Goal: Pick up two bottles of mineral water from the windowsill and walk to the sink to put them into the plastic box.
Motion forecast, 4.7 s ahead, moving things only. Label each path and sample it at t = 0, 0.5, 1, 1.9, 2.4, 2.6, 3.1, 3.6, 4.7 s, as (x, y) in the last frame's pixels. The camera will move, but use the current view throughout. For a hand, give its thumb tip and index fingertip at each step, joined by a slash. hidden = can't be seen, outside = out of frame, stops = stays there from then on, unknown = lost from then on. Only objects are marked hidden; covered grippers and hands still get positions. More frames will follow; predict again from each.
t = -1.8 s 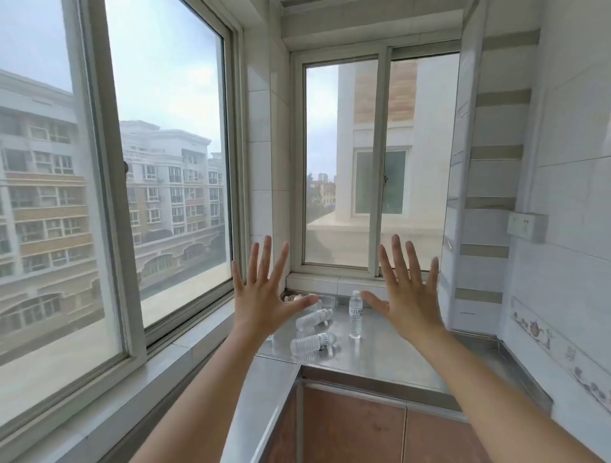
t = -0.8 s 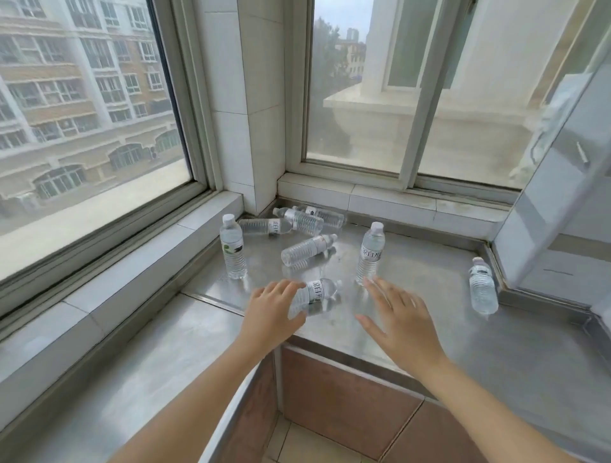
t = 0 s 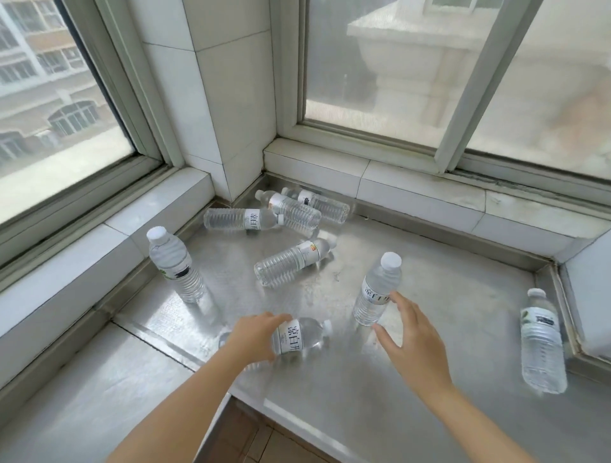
clear water bottle with white cap: (279, 339) (283, 319) (294, 315) (354, 352) outside hidden hidden hidden hidden
clear water bottle with white cap: (376, 290) (377, 292) (380, 289) (525, 415) hidden hidden hidden hidden hidden
left hand: (278, 353)/(292, 314) (296, 336)/(279, 295) (310, 311)/(284, 290) (368, 353)/(356, 300) outside unknown
right hand: (375, 328)/(389, 295) (364, 316)/(385, 284) (365, 312)/(384, 278) (466, 431)/(519, 385) unknown

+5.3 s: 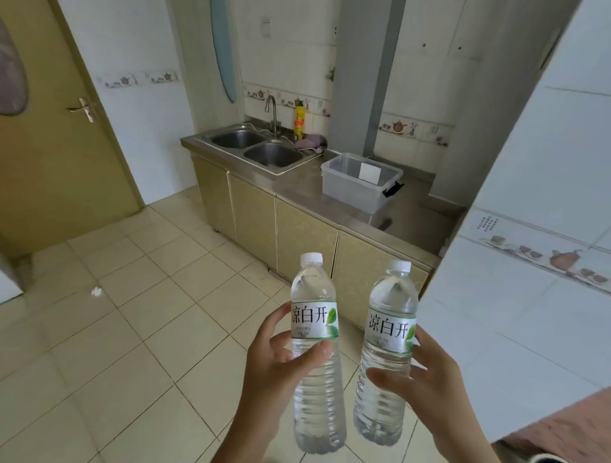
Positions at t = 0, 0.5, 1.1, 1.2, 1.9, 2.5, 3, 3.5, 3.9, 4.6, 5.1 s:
clear water bottle with white cap: (316, 354) (325, 222) (364, 152) (369, 146) (379, 160) (378, 173) (378, 171) (378, 168) (378, 168) hidden hidden
clear water bottle with white cap: (388, 354) (366, 225) (392, 152) (394, 143) (392, 153) (393, 169) (391, 166) (391, 166) (391, 166) hidden hidden
left hand: (331, 354)/(301, 305) (334, 210)/(321, 193) (369, 147)/(362, 130) (373, 142)/(367, 125) (381, 156)/(380, 147) (379, 171)/(380, 159) (377, 167)/(378, 158) (392, 150)/(400, 145) (391, 182)/(410, 181) (434, 335)/(493, 351) outside
right hand: (371, 382)/(385, 331) (353, 239)/(368, 214) (381, 158)/(398, 146) (382, 151)/(400, 138) (382, 158)/(398, 146) (384, 173)/(399, 166) (391, 165)/(405, 159) (408, 161)/(427, 162) (390, 201)/(415, 209) (395, 356)/(427, 409) outside

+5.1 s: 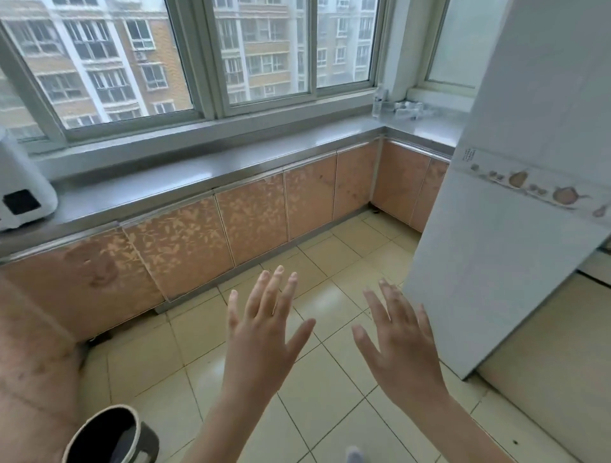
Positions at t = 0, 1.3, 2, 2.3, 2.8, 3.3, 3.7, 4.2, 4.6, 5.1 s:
water bottle with black-marked label: (378, 101) (378, 101) (378, 101) (378, 101) (378, 101) (378, 102) (384, 100) (389, 100) (386, 99) (385, 87)
water bottle with black and orange label marks: hidden (411, 113) (411, 113) (411, 113) (411, 113) (411, 113) (411, 113) (411, 113) (408, 109) (402, 87)
left hand: (311, 319)/(292, 278) (363, 114)/(360, 105) (395, 98)/(391, 91) (398, 95)/(394, 90) (392, 98)/(385, 91) (384, 104)/(374, 95) (389, 100)/(383, 94) (393, 99)/(388, 94) (391, 97)/(385, 94) (392, 84)/(383, 80)
right hand: (358, 325)/(365, 288) (373, 125)/(382, 121) (400, 101)/(407, 98) (403, 98)/(408, 97) (406, 92)/(410, 94) (401, 94)/(402, 97) (404, 104)/(410, 105) (407, 107)/(418, 113) (404, 105)/(415, 107) (399, 87)/(407, 82)

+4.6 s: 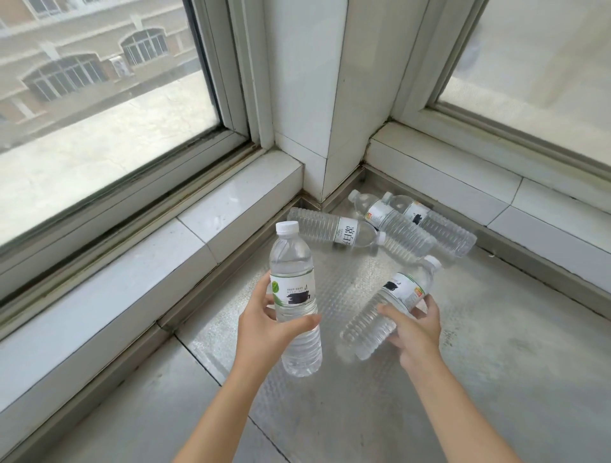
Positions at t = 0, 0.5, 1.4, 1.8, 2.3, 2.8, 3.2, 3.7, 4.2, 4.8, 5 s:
water bottle with black-marked label: (295, 299) (272, 372) hidden hidden hidden hidden hidden hidden hidden hidden hidden
water bottle with black and orange label marks: (390, 307) (383, 357) hidden hidden hidden hidden hidden hidden hidden hidden hidden
left hand: (318, 320)/(287, 271) (313, 408)/(250, 319) unknown
right hand: (375, 307)/(416, 288) (370, 407)/(408, 303) unknown

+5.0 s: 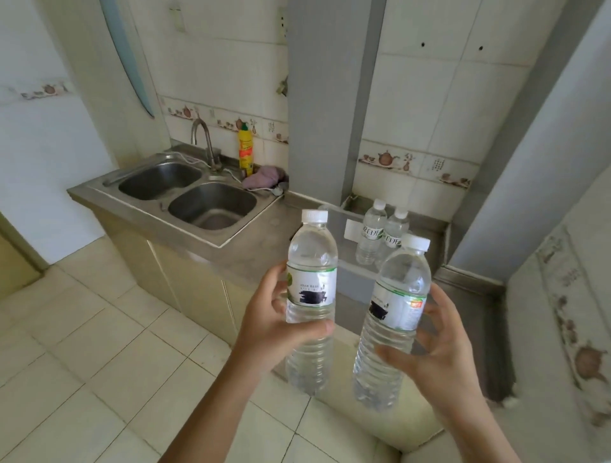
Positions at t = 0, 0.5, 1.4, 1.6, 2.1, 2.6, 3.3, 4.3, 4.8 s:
water bottle with black-marked label: (310, 303) (361, 210) (366, 237) (366, 241) (368, 240) (365, 241) (365, 241) hidden hidden
water bottle with black and orange label marks: (393, 323) (400, 228) (391, 238) (391, 241) (392, 246) (388, 248) (388, 248) hidden hidden
left hand: (330, 333)/(305, 266) (373, 230)/(358, 190) (368, 257)/(361, 233) (369, 260)/(363, 233) (377, 256)/(363, 233) (365, 234)/(362, 218) (430, 332)/(445, 306) unknown
right hand: (373, 355)/(412, 284) (384, 250)/(414, 209) (376, 248)/(397, 224) (377, 250)/(398, 230) (380, 256)/(404, 238) (398, 247)/(406, 231) (477, 380)/(520, 380) unknown

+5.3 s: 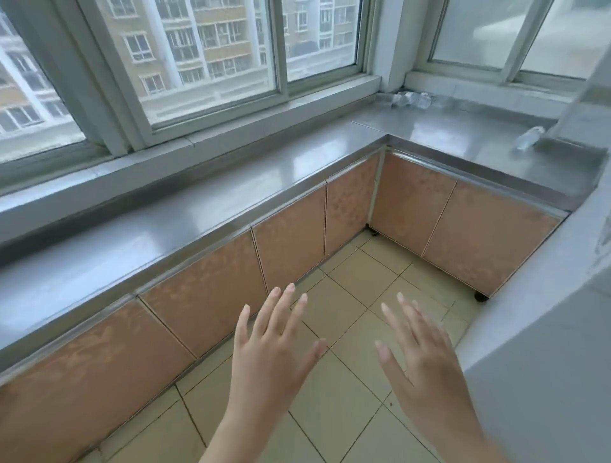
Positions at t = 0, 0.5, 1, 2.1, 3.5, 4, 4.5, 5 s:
clear water bottle with white cap: (390, 99) (390, 99) (390, 99) (390, 99) (395, 87) (400, 78) (398, 68) (397, 66)
water bottle with black and orange label marks: (415, 99) (415, 99) (415, 99) (415, 99) (411, 99) (417, 93) (419, 77) (407, 77)
left hand: (320, 340)/(301, 302) (355, 196)/(345, 184) (388, 144)/(381, 137) (419, 88)/(412, 87) (399, 90)/(394, 85) (404, 80)/(400, 77) (405, 69)/(397, 67) (402, 72)/(394, 58)
right hand: (383, 343)/(382, 306) (386, 188)/(389, 177) (413, 127)/(417, 121) (432, 81)/(433, 84) (414, 102)/(413, 93) (414, 93)/(418, 88) (415, 79)/(421, 69) (407, 81)/(406, 67)

